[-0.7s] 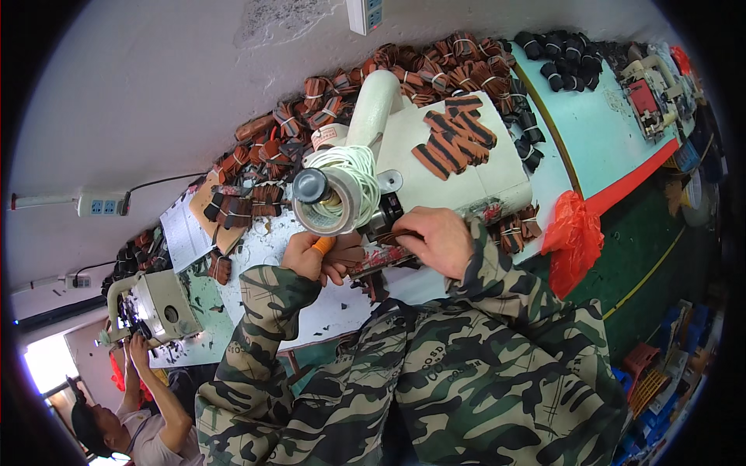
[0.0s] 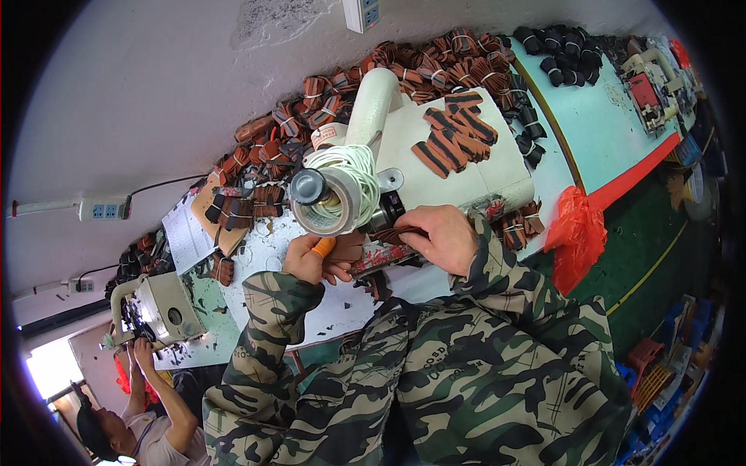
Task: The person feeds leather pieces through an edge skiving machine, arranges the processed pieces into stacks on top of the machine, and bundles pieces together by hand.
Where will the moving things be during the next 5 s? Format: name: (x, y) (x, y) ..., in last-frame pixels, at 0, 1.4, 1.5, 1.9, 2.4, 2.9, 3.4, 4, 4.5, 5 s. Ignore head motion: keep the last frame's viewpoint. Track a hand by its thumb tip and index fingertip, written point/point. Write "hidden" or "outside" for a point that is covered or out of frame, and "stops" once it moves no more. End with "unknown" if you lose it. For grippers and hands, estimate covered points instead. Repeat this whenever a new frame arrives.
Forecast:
stack of brown and black leather pieces: (457, 135) (457, 135) (457, 135) (457, 135) (457, 135) (457, 135) (446, 149) (470, 109) (495, 99) (391, 327)
brown leather piece: (346, 248) hidden hidden (365, 250) (348, 240) hidden hidden hidden hidden hidden
left hand: (328, 234)/(340, 240) (349, 235)/(360, 240) (353, 231)/(363, 235) (351, 246)/(357, 249) (332, 240)/(342, 247) (370, 246)/(376, 255) (442, 214)/(408, 181) (445, 232)/(424, 202) (434, 254)/(414, 218) (397, 326)/(398, 297)
right hand: (406, 238)/(402, 226) (401, 231)/(401, 218) (392, 234)/(392, 223) (444, 200)/(446, 181) (396, 237)/(396, 231) (443, 193)/(441, 176) (443, 121)/(463, 96) (471, 127)/(486, 97) (493, 117)/(503, 100) (384, 350)/(379, 332)

